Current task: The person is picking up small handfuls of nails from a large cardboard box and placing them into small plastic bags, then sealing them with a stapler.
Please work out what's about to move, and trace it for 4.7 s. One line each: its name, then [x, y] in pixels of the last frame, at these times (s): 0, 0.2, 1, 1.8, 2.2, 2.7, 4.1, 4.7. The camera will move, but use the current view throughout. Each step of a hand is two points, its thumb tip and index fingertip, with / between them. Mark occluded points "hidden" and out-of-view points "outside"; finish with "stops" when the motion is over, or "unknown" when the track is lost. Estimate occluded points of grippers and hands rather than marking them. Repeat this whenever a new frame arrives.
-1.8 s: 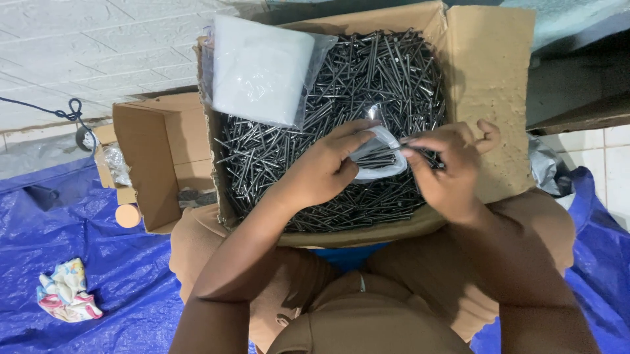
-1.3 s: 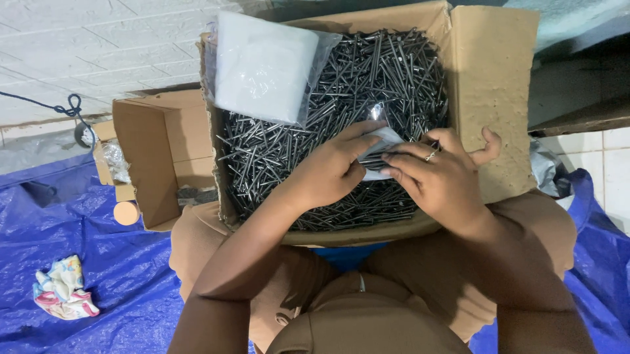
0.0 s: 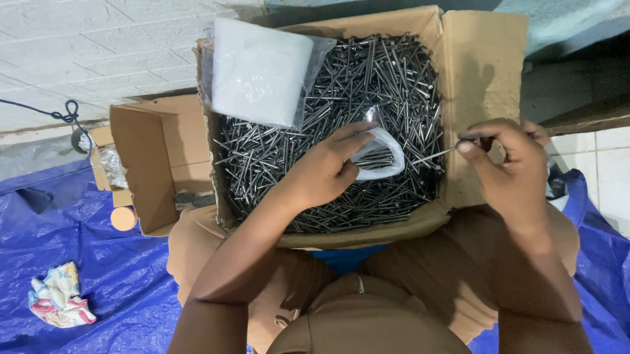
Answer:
steel nail: [435, 155] [421, 155] [372, 163] hidden hidden hidden hidden hidden
steel nail: hidden hidden hidden hidden [426, 161] [391, 163] hidden hidden
right hand: [459, 150]/[465, 137] [444, 146]/[454, 137] [387, 172]/[391, 163] [416, 162]/[412, 153] [457, 165]/[429, 154] [407, 175]/[403, 164] [414, 152]/[400, 147] [423, 154]/[423, 147]

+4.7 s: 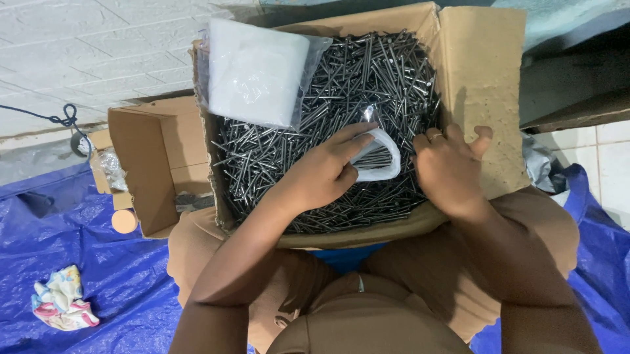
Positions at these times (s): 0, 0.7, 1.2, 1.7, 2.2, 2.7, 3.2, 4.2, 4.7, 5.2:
steel nail: hidden hidden hidden hidden hidden [407, 151] [368, 164] hidden hidden hidden
right hand: [420, 153]/[421, 147] [397, 153]/[398, 146] [379, 160]/[370, 161] [409, 154]/[411, 136] [397, 142]/[399, 132] [429, 135]/[434, 134] [389, 172]/[386, 170] [411, 151]/[406, 142] [409, 146]/[412, 119] [426, 146]/[423, 125]

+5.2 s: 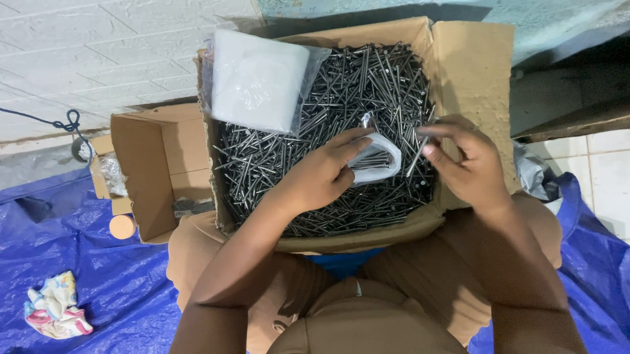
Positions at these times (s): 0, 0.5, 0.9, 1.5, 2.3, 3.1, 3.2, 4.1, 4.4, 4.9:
small clear plastic bag: [375, 159] [367, 157] [371, 159] [372, 162] [377, 162] [367, 159] [361, 160] [366, 166] [373, 166] [383, 172]
left hand: [349, 167]/[369, 137] [350, 164]/[369, 136] [352, 164]/[371, 135] [367, 192]/[368, 157] [355, 169]/[354, 163] [346, 151]/[345, 147] [344, 151]/[345, 147] [339, 160]/[339, 160] [341, 169]/[336, 165] [350, 186]/[340, 173]
right hand: [422, 149]/[420, 129] [387, 161]/[368, 150] [392, 190]/[374, 172] [400, 171]/[403, 166] [411, 159]/[406, 156] [385, 180]/[393, 150] [385, 161]/[386, 146] [404, 175]/[393, 157] [421, 167]/[418, 159] [425, 179]/[428, 169]

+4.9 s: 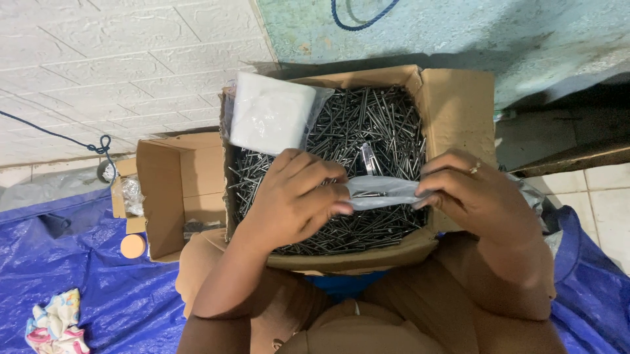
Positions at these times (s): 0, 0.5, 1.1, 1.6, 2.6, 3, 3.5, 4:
left hand: [352, 203]/[343, 191] [369, 240]/[363, 234] [360, 205]/[354, 193] [362, 201]/[366, 186] [359, 208]/[351, 209] [351, 202]/[354, 199] [359, 208]/[354, 187] [356, 198]/[352, 190]
right hand: [421, 200]/[423, 191] [414, 197]/[418, 187] [421, 196]/[429, 190] [404, 191]/[403, 186] [418, 195]/[413, 190] [422, 195]/[414, 190] [430, 191]/[406, 188] [402, 210]/[401, 192]

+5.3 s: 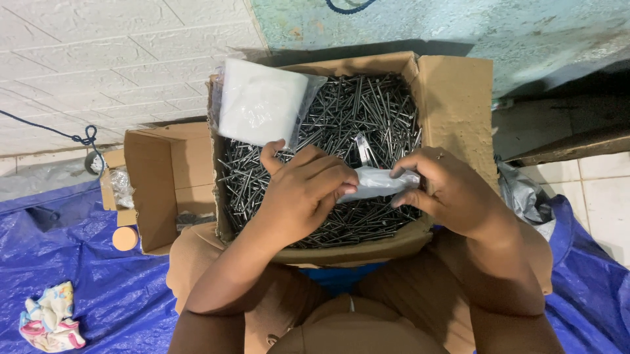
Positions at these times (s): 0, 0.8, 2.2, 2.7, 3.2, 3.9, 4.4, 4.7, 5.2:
small clear plastic bag: [376, 183] [348, 155] [365, 196] [380, 198] [369, 194] [369, 173] [366, 184] [364, 189] [359, 188]
left hand: [357, 185]/[352, 182] [341, 189]/[345, 180] [354, 236]/[352, 240] [340, 191]/[365, 191] [335, 170]/[359, 168] [362, 184]/[357, 164] [357, 174]/[357, 172] [354, 178]/[346, 181] [339, 165]/[355, 162]
right hand: [397, 197]/[394, 172] [391, 169]/[386, 170] [374, 261]/[365, 224] [395, 193]/[386, 194] [390, 173]/[386, 171] [362, 185]/[363, 166] [397, 177]/[393, 173] [399, 175]/[397, 172] [392, 186]/[408, 182]

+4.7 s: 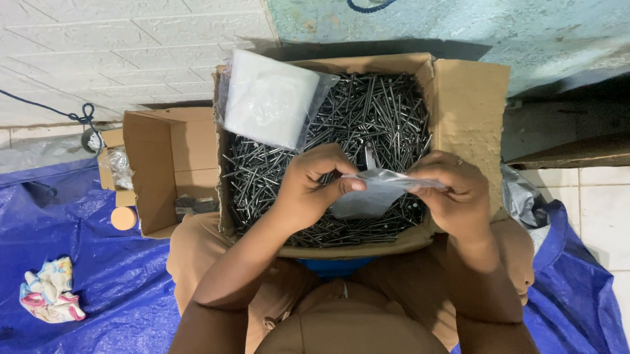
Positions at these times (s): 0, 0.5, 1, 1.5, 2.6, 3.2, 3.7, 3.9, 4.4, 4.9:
small clear plastic bag: [374, 193] [369, 191] [369, 192] [376, 193] [380, 192] [376, 197] [371, 200] [376, 200] [377, 210] [374, 205]
left hand: [365, 181]/[357, 184] [352, 168]/[369, 166] [347, 172]/[370, 165] [355, 181]/[377, 180] [372, 176]/[369, 170] [367, 174]/[367, 176] [364, 184]/[368, 181] [354, 192]/[366, 196] [356, 208]/[361, 209] [364, 214]/[355, 207]
right hand: [411, 180]/[408, 176] [402, 190]/[419, 187] [421, 167]/[410, 165] [429, 172]/[418, 180] [399, 186]/[400, 175] [402, 184]/[401, 178] [408, 179]/[407, 181] [408, 178]/[401, 179] [406, 192]/[390, 194] [387, 208]/[377, 200]

